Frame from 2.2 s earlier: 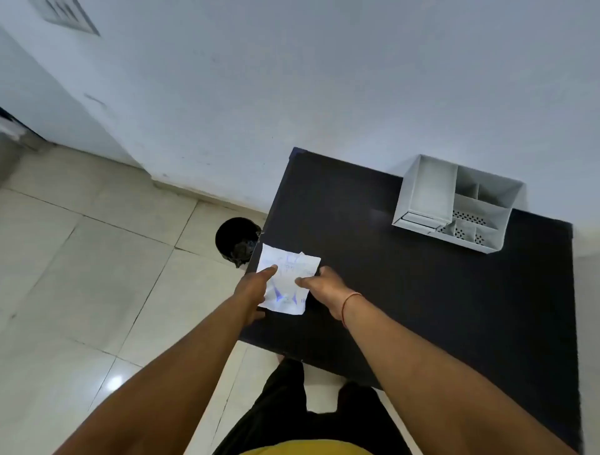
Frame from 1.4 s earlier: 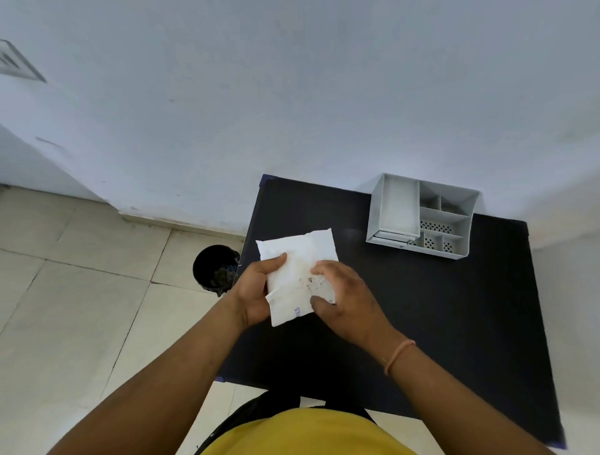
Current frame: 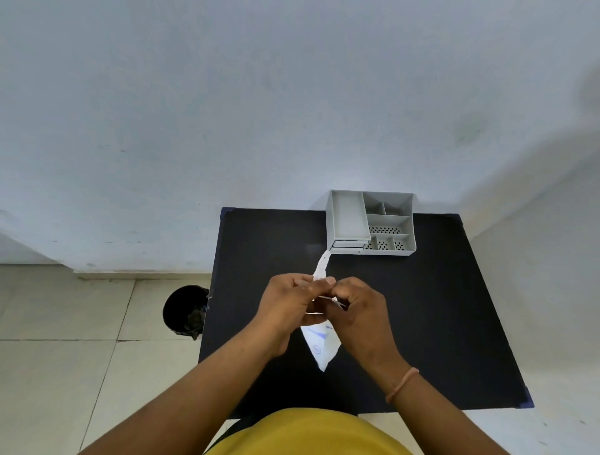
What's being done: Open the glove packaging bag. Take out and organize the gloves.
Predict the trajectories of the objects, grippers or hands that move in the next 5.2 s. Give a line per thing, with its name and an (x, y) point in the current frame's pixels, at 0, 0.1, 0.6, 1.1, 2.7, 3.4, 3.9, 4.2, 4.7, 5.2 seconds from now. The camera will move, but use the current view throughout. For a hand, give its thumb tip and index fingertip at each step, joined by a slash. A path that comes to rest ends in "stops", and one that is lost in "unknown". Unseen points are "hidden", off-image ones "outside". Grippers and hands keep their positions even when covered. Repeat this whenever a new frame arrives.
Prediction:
white packaging bag with blue print: (320, 328) (314, 331) (314, 329) (321, 314) (296, 342) (265, 344) (290, 344) stops
bunch of white gloves: hidden hidden hidden hidden hidden (358, 315) (352, 307) (383, 313) (433, 288) (424, 306)
left hand: (331, 278)/(332, 289) (320, 282)/(325, 290) (305, 291)/(310, 293) (325, 300)/(333, 302) (262, 305)/(270, 315) (237, 326)/(228, 342) (306, 274)/(329, 301) (368, 303)/(371, 298) (393, 265)/(413, 282) (431, 304)/(413, 310)
right hand: (323, 297)/(319, 294) (318, 302)/(317, 299) (340, 316)/(347, 293) (332, 315)/(320, 319) (326, 344)/(316, 335) (377, 316)/(380, 312) (380, 308)/(372, 301) (427, 303)/(407, 298) (452, 311)/(438, 297) (443, 323)/(432, 314)

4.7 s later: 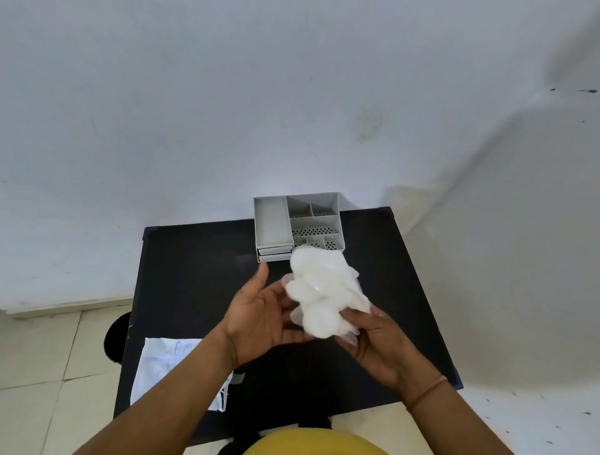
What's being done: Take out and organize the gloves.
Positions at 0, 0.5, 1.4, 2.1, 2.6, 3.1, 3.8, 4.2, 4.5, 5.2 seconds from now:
bunch of white gloves: (326, 291) (329, 309) (297, 300) (304, 285) (297, 301) (296, 308) (302, 322) (307, 314) (312, 320) (315, 299)
left hand: (283, 274)/(312, 286) (329, 307)/(321, 314) (294, 290)/(290, 289) (288, 280)/(291, 286) (276, 274)/(284, 288) (277, 319)/(284, 318) (291, 296)/(298, 304) (279, 292)/(297, 286) (289, 301)/(303, 288) (283, 264)/(303, 276)
right hand: (339, 313)/(334, 299) (347, 324)/(340, 315) (312, 305)/(306, 296) (310, 291)/(306, 280) (319, 300)/(310, 289) (325, 299)/(313, 311) (318, 315)/(314, 301) (325, 312)/(317, 300) (327, 317)/(318, 305) (328, 302)/(326, 287)

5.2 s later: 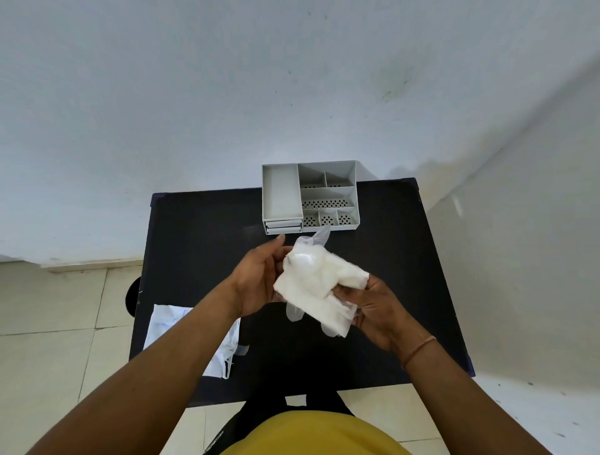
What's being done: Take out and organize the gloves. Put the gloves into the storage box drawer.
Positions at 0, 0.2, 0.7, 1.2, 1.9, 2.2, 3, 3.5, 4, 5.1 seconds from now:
bunch of white gloves: (319, 283) (322, 282) (323, 290) (321, 300) (300, 290) (307, 297) (298, 285) (309, 296) (309, 300) (312, 275)
left hand: (286, 244)/(308, 256) (285, 261)/(309, 253) (304, 261)/(311, 265) (309, 287)/(319, 288) (284, 283)/(297, 279) (294, 289)/(307, 282) (289, 275)/(306, 273) (308, 280)/(323, 284) (300, 298)/(308, 289) (273, 236)/(275, 235)
right hand: (333, 289)/(332, 271) (337, 287)/(333, 266) (337, 286)/(335, 268) (330, 299)/(323, 279) (334, 311)/(329, 287) (322, 287)/(336, 248) (297, 320)/(308, 247) (300, 291)/(330, 237) (347, 292)/(333, 278) (322, 300)/(321, 290)

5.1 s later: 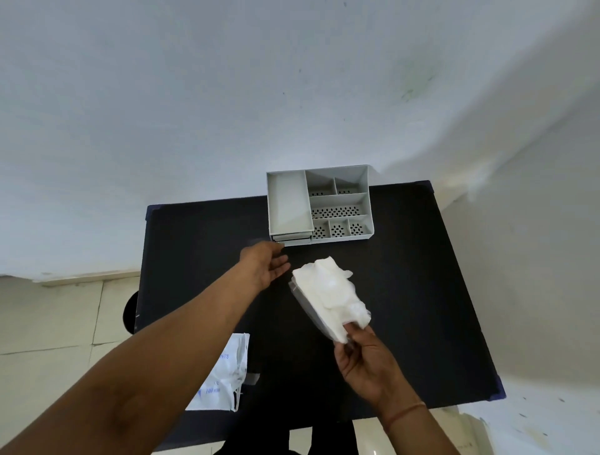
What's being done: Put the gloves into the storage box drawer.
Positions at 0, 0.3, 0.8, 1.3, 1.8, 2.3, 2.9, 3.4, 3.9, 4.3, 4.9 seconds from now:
bunch of white gloves: (329, 298) (333, 299) (331, 285) (311, 274) (293, 275) (291, 259) (291, 250) stops
small gray storage box drawer: (292, 236) (295, 235) (291, 252) (280, 256) (289, 256) stops
left hand: (281, 251)/(284, 250) (284, 243)/(288, 239) (284, 278)/(287, 275) (275, 282)/(277, 291) (270, 281)/(278, 268) (276, 264)/(273, 266) (283, 288)/(278, 278) (285, 287)/(282, 250) (271, 284)/(275, 263) (276, 271)/(277, 264) (279, 281)/(286, 262)
right hand: (342, 327)/(339, 314) (342, 329)/(341, 316) (337, 314)/(338, 301) (313, 299)/(318, 289) (311, 277)/(309, 279) (305, 260)/(309, 261) (292, 283)/(292, 259) (287, 274)/(292, 244) (293, 274)/(290, 253) (302, 287)/(293, 260) (304, 283)/(291, 246)

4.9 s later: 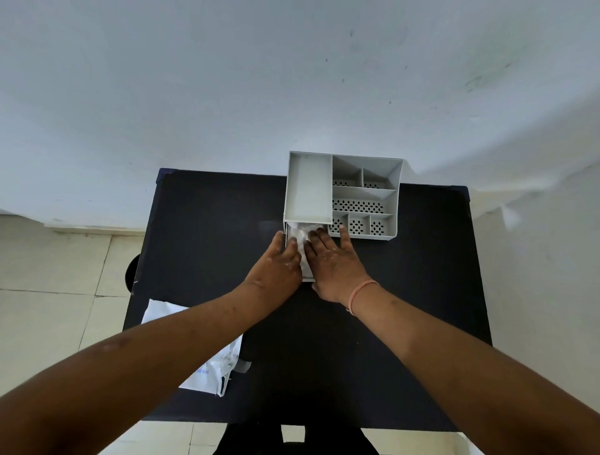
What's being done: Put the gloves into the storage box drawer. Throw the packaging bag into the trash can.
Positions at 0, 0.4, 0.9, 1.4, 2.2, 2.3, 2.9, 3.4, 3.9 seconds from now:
white packaging bag with blue print: (211, 364) (211, 364) (211, 364) (211, 364) (211, 364) (211, 364) (211, 364) (211, 364) (173, 370)
bunch of white gloves: (302, 241) (306, 240) (299, 240) (308, 238) (307, 230) (307, 230) hidden hidden hidden
small gray storage box drawer: (305, 251) (305, 251) (305, 251) (305, 251) (308, 235) (307, 233) stops
left hand: (286, 272)/(297, 253) (282, 272)/(288, 259) (277, 284)/(278, 273) (282, 280)/(283, 271) (284, 239)/(288, 234) (284, 237)/(285, 233) (274, 235)/(271, 225) (199, 296)/(201, 295) (182, 365)/(166, 350)
right hand: (313, 278)/(304, 236) (320, 286)/(311, 255) (300, 276)/(292, 244) (315, 277)/(297, 246) (327, 241)/(326, 240) (327, 238)/(324, 234) (325, 235)/(325, 230) (240, 283)/(243, 282) (209, 358)/(211, 360)

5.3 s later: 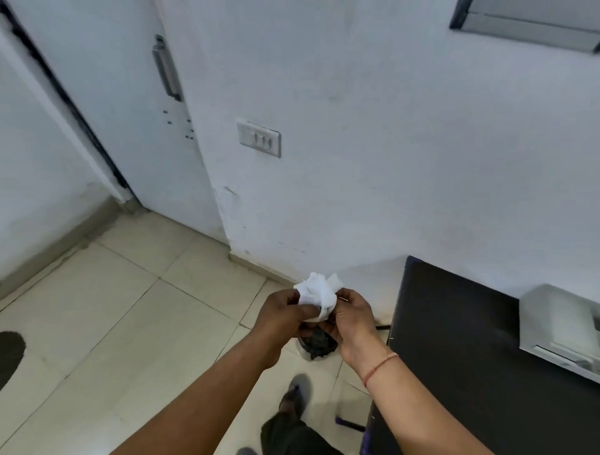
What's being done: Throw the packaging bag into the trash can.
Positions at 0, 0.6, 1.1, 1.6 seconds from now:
white packaging bag with blue print: (318, 295) (327, 269) (331, 303) (315, 314)
left hand: (318, 311)/(316, 303) (323, 267)/(321, 267) (310, 291)/(311, 293) (307, 312)/(307, 312)
right hand: (320, 308)/(322, 298) (331, 272)/(330, 266) (327, 307)/(333, 305) (322, 324)/(322, 327)

